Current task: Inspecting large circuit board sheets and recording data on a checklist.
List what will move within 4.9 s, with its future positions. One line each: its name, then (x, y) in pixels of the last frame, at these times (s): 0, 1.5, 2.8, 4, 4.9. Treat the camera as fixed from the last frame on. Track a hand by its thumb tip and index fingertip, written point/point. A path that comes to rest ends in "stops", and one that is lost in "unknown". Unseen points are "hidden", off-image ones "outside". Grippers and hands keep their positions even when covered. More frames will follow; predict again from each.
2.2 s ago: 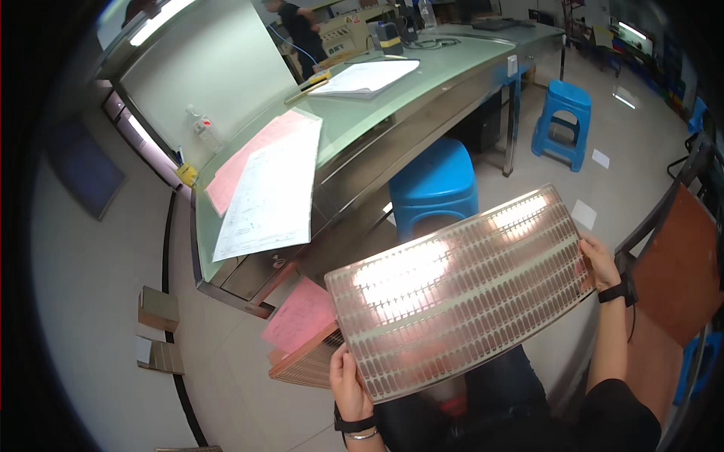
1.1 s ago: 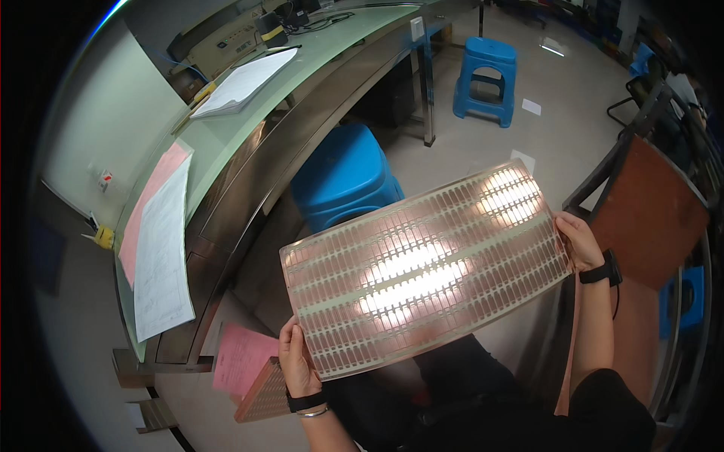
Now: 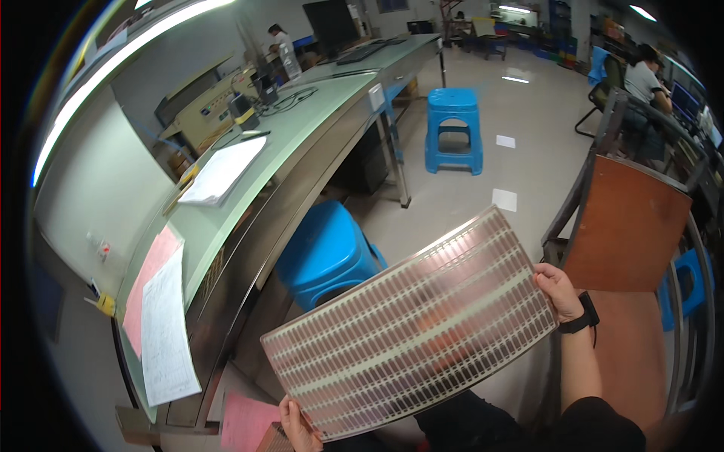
copper circuit board sheet: (416, 333) (400, 366) (369, 353) (433, 272) (435, 264)
left hand: (292, 400)/(295, 395) (302, 421)/(297, 402) (268, 435)/(277, 409) outside outside
right hand: (539, 276)/(530, 269) (526, 266)/(508, 273) (516, 271)/(508, 273) (502, 273)/(492, 268) (504, 268)/(489, 259)

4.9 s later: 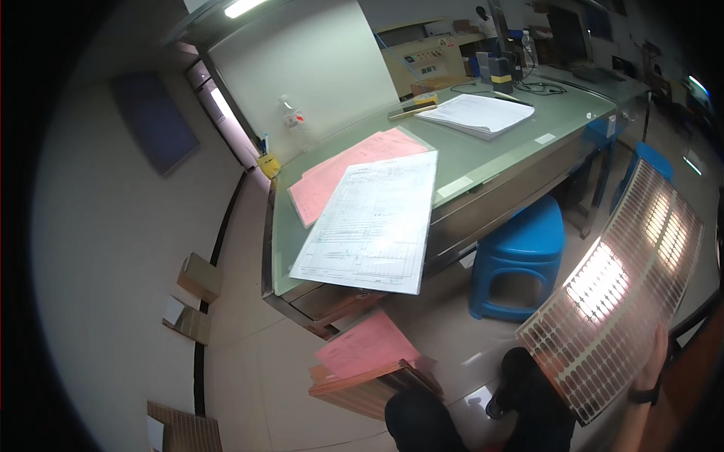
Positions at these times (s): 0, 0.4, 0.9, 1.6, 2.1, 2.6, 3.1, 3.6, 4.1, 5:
copper circuit board sheet: (620, 294) (622, 300) (594, 309) (543, 367) (536, 373) (533, 371) (533, 368) (505, 391) (493, 396) (540, 378)
white checklist in plastic sleeve: (370, 224) (370, 224) (370, 224) (370, 224) (370, 224) (370, 224) (370, 224) (370, 224) (406, 270) (487, 388)
left hand: outside outside outside/(434, 449) (427, 404)/(427, 389) (422, 405)/(423, 390) (415, 403)/(420, 392) (414, 405)/(418, 393) (397, 417)/(402, 408) (398, 423)/(400, 413) unknown
right hand: (661, 324)/(654, 312) (661, 327)/(654, 317) (637, 346)/(631, 334) (664, 357)/(659, 349) (654, 362)/(650, 354) (653, 362)/(646, 357) (645, 359)/(640, 356) (618, 298)/(604, 283) (463, 307)/(454, 300) (538, 423)/(538, 416)

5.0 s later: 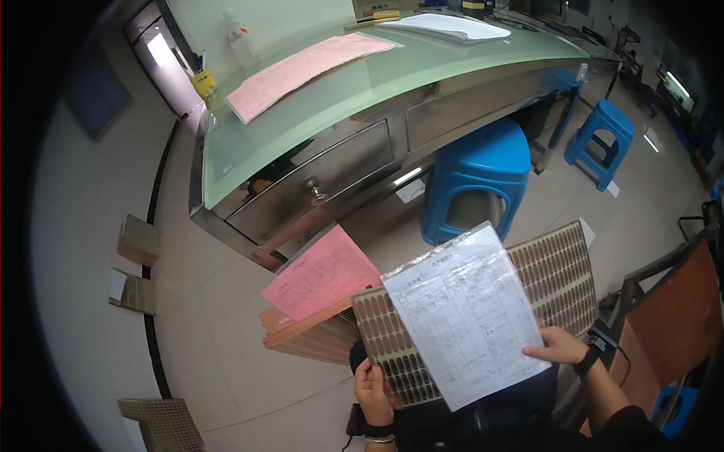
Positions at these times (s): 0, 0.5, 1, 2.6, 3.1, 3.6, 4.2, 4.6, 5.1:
copper circuit board sheet: (522, 301) (548, 287) (550, 281) (548, 282) (549, 283) (549, 283) (551, 280) (551, 281) (427, 333)
white checklist in plastic sleeve: (466, 314) (465, 315) (465, 312) (463, 314) (463, 314) (463, 314) (463, 313) (463, 313) (502, 266)

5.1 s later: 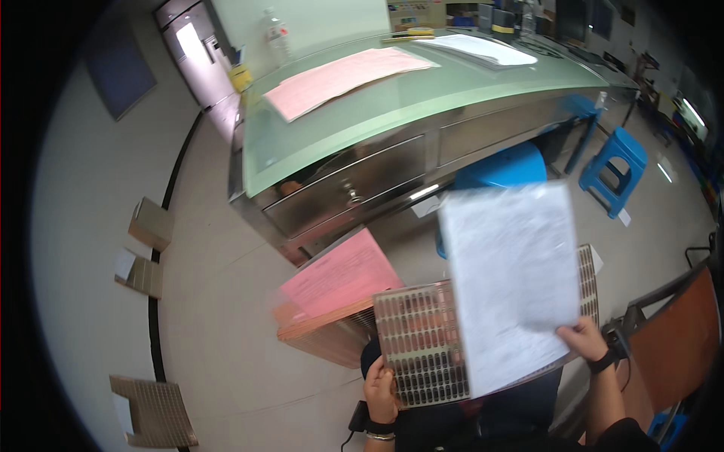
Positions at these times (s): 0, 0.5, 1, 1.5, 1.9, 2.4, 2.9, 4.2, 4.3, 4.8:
copper circuit board sheet: (436, 342) (490, 332) (487, 335) (491, 334) (494, 327) (514, 317) (520, 311) (530, 324) (532, 323) (603, 250)
white checklist in plastic sleeve: (511, 282) (433, 97) (331, 109) stops
left hand: (386, 372)/(383, 357) (390, 372)/(389, 355) (390, 373)/(391, 357) (380, 367)/(383, 354) (370, 360)/(366, 345) (361, 347)/(354, 333) (363, 345)/(354, 329) (388, 348)/(389, 335) (391, 349)/(391, 334) (521, 344)/(520, 330)
right hand: (558, 330)/(552, 329) (523, 138)/(507, 133) (486, 140)/(465, 131) (608, 304)/(610, 295) (597, 311)/(588, 309) (614, 301)/(599, 297) (619, 298)/(603, 295) (628, 286)/(619, 279) (628, 289)/(616, 281) (624, 322)/(611, 303)

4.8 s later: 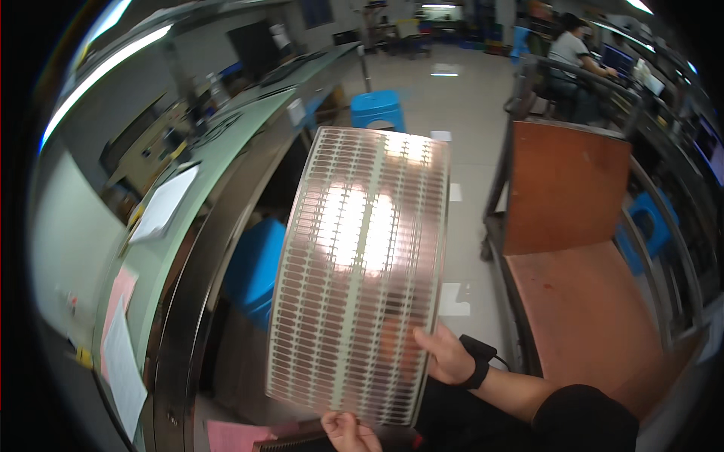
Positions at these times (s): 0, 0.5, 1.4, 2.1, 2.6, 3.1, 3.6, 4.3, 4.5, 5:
copper circuit board sheet: (360, 271) (616, 243) (563, 215) stops
blue plastic stool: (253, 271) (253, 271) (253, 271) (279, 308) (286, 352) (296, 346) stops
stack of copper circuit boards: hidden hidden hidden hidden hidden outside outside (357, 407) (353, 419) (348, 413)
left hand: (349, 419)/(337, 411) (347, 425)/(346, 413) outside outside outside outside outside (375, 435)/(376, 437) (374, 439)/(376, 441) (373, 431)/(375, 432)
right hand: (435, 316)/(408, 308) (620, 268)/(627, 262) (433, 235)/(427, 231) (299, 266)/(311, 275) (356, 323)/(353, 330) (286, 451)/(267, 446) (274, 437)/(289, 437) (301, 429)/(318, 433) (294, 436)/(314, 441) (276, 432)/(298, 437)

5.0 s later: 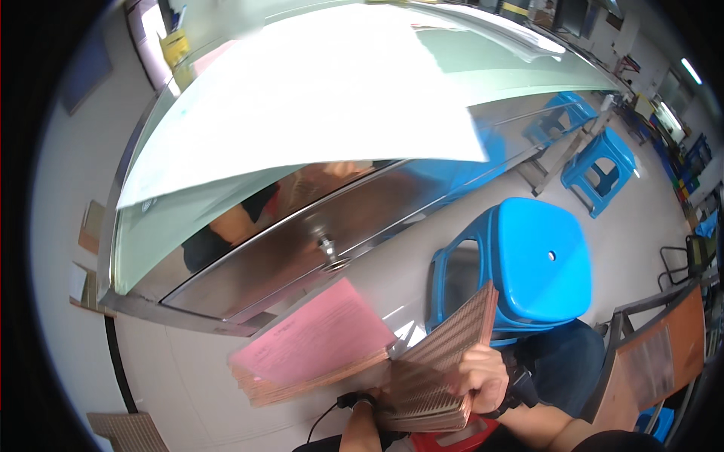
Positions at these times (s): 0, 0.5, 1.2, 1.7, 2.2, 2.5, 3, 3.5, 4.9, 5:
stack of copper circuit boards: (441, 371) (548, 353) (567, 267) (555, 273) (541, 280) (562, 314) (564, 327) (557, 326) (496, 368) (496, 368)
left hand: (388, 384)/(385, 384) (402, 388)/(406, 388) (432, 269)/(434, 283) (437, 264)/(441, 282) (408, 255)/(408, 269) (433, 276)/(432, 287) (439, 315)/(434, 300) (448, 317)/(442, 312) unknown
right hand: (490, 382)/(467, 393) (691, 339)/(642, 372) (617, 278)/(615, 285) (568, 304)/(559, 296) (566, 309)/(552, 298) (570, 353)/(561, 343) (551, 413)/(544, 403) (611, 362)/(620, 347) (633, 362)/(626, 354) (628, 365)/(621, 359)

